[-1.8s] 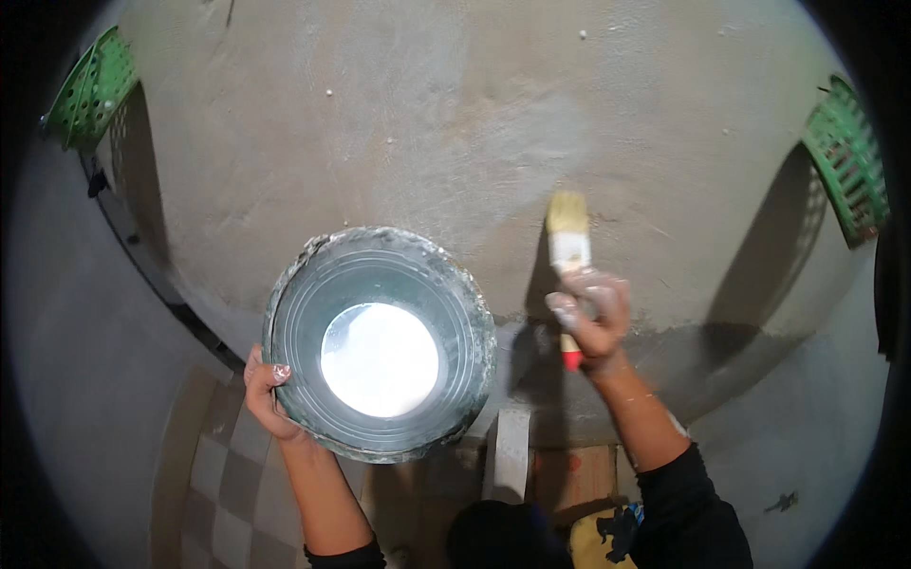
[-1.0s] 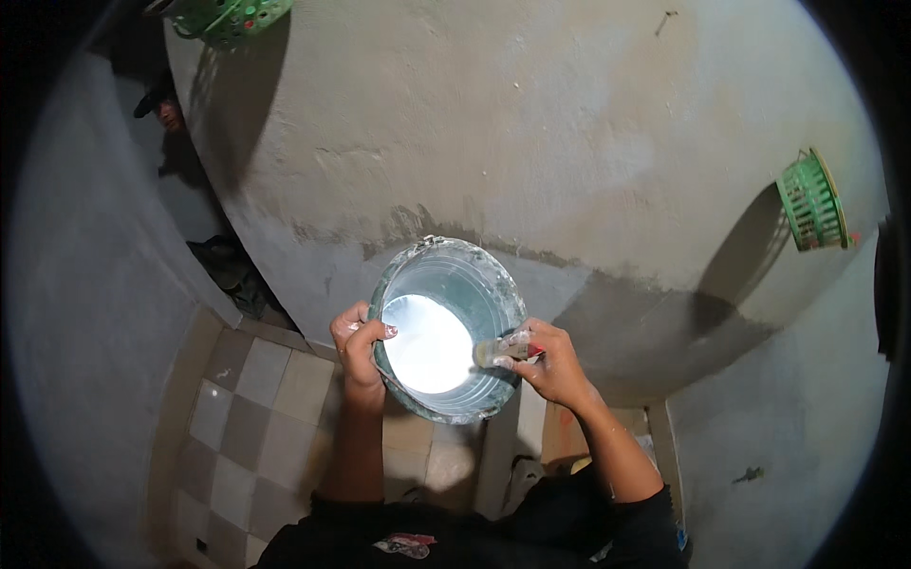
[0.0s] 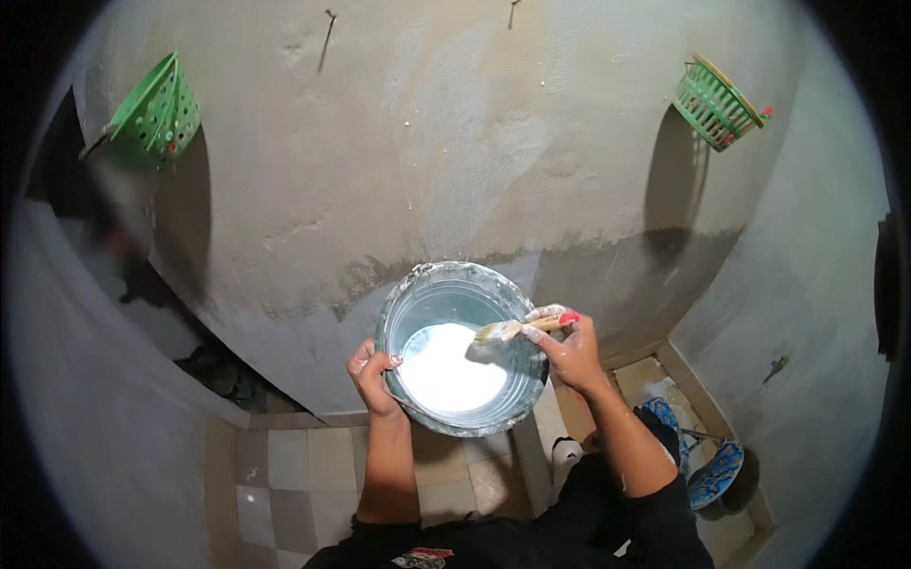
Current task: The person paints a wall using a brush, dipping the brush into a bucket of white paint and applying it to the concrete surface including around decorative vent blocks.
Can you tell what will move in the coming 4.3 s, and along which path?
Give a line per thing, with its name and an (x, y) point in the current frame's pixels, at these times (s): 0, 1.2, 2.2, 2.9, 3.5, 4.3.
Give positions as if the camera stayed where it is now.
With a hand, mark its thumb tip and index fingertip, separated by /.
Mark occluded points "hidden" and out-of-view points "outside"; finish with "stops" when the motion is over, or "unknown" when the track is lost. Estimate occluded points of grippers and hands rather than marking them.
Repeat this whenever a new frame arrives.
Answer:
gray-green paint bucket: (463, 347) (476, 354) (476, 254) (430, 300) (409, 307) (435, 299)
paintbrush with red-tipped handle: (525, 327) (579, 334) (616, 90) (550, 157) (533, 175) (507, 180)
left hand: (391, 358)/(383, 366) (391, 366)/(387, 369) (374, 275)/(373, 291) (343, 348)/(347, 336) (330, 352)/(330, 346) (364, 349)/(367, 374)
right hand: (528, 331)/(530, 322) (594, 342)/(594, 333) (618, 103)/(614, 94) (556, 177)/(550, 160) (542, 195)/(531, 180) (520, 194)/(504, 183)

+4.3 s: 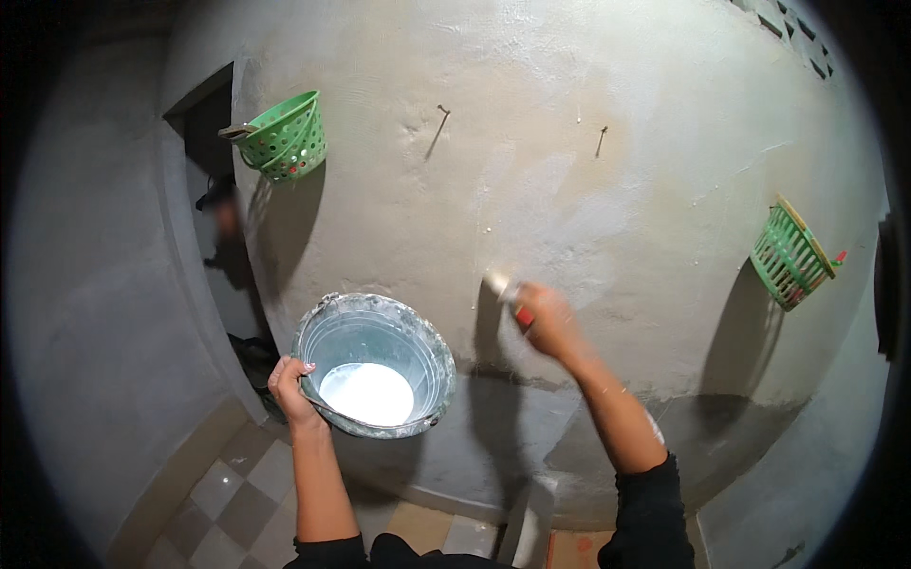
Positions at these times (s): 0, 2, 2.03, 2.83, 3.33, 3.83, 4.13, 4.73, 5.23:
gray-green paint bucket: (374, 366) (358, 363) (358, 364) (351, 372) (347, 373) (356, 369) (356, 368) (356, 368) (364, 369)
paintbrush with red-tipped handle: (510, 297) (572, 332) (592, 325) (524, 343) (491, 388) (489, 365) (503, 350) (460, 368) (597, 368)
left hand: (302, 366)/(295, 379) (292, 346)/(300, 341) (293, 347)/(302, 341) (281, 364)/(296, 354) (283, 361)/(296, 355) (288, 356)/(305, 347) (290, 357)/(298, 352) (287, 358)/(296, 350) (299, 355)/(303, 355)
right hand: (519, 315)/(504, 299) (571, 355)/(579, 343) (585, 348)/(594, 337) (514, 367)/(511, 352) (492, 401)/(488, 388) (484, 382)/(483, 368) (503, 368)/(501, 355) (463, 385)/(460, 375) (593, 379)/(596, 373)

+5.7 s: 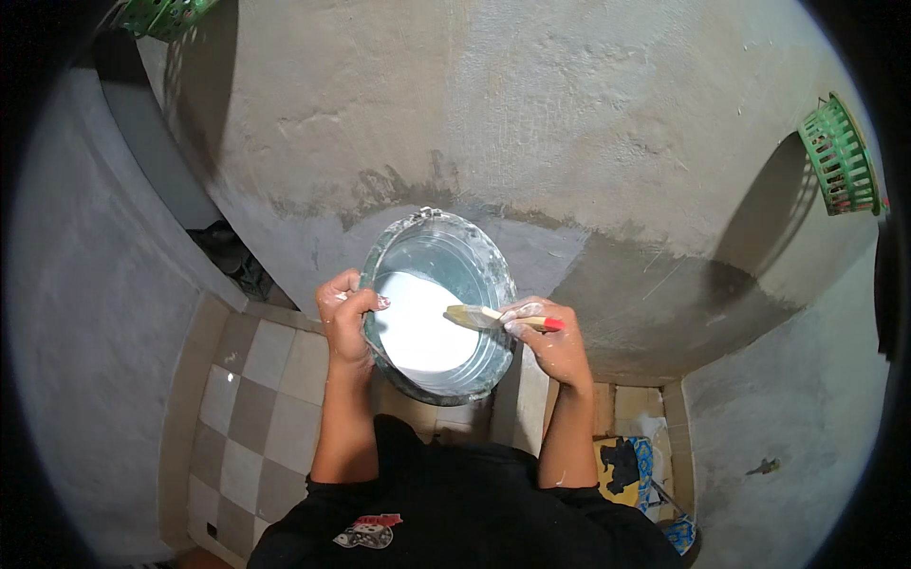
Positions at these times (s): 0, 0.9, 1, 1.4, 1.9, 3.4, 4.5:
gray-green paint bucket: (438, 306) (470, 318) (472, 318) (482, 316) (482, 323) (396, 238) (365, 238)
paintbrush with red-tipped handle: (503, 320) (539, 303) (544, 303) (561, 302) (580, 330) (664, 68) (594, 67)
left hand: (377, 299)/(361, 307) (404, 302)/(384, 312) (404, 303)/(383, 313) (405, 305)/(389, 314) (396, 303)/(386, 305) (291, 213)/(282, 225) (271, 231)/(262, 243)
right hand: (514, 327)/(509, 318) (544, 315)/(543, 305) (549, 312)/(550, 304) (569, 309)/(570, 303) (596, 326)/(600, 324) (647, 92)/(658, 74) (608, 104)/(599, 74)

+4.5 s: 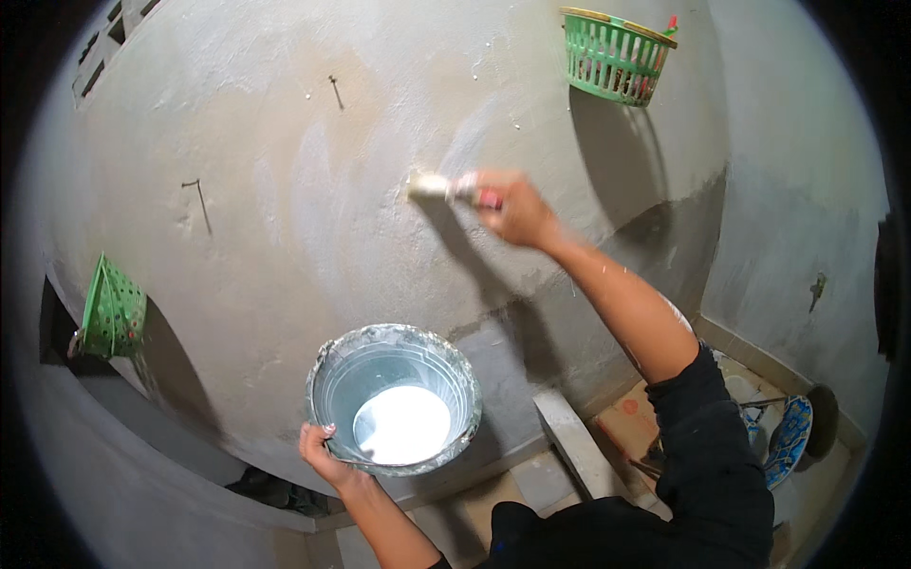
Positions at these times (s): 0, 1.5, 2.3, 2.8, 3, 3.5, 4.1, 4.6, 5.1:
gray-green paint bucket: (394, 398) (410, 383) (431, 379) (440, 379) (439, 380) (442, 380) (448, 378) (451, 373) (449, 369)
paintbrush with red-tipped handle: (455, 191) (574, 254) (481, 395) (473, 391) (461, 403) (450, 375) (488, 358) (502, 350) (502, 339)
left hand: (327, 427)/(324, 439) (360, 372)/(352, 374) (401, 371)/(395, 369) (407, 372)/(403, 372) (409, 373)/(406, 374) (407, 369)/(401, 368) (405, 366)/(395, 368) (403, 370)/(394, 375) (404, 367)/(393, 377)
right hand: (481, 207)/(461, 193) (578, 266)/(579, 259) (478, 402)/(485, 399) (469, 408)/(471, 391) (456, 408)/(464, 408) (441, 375)/(444, 374) (490, 373)/(494, 362) (502, 367)/(505, 358) (512, 355)/(509, 341)

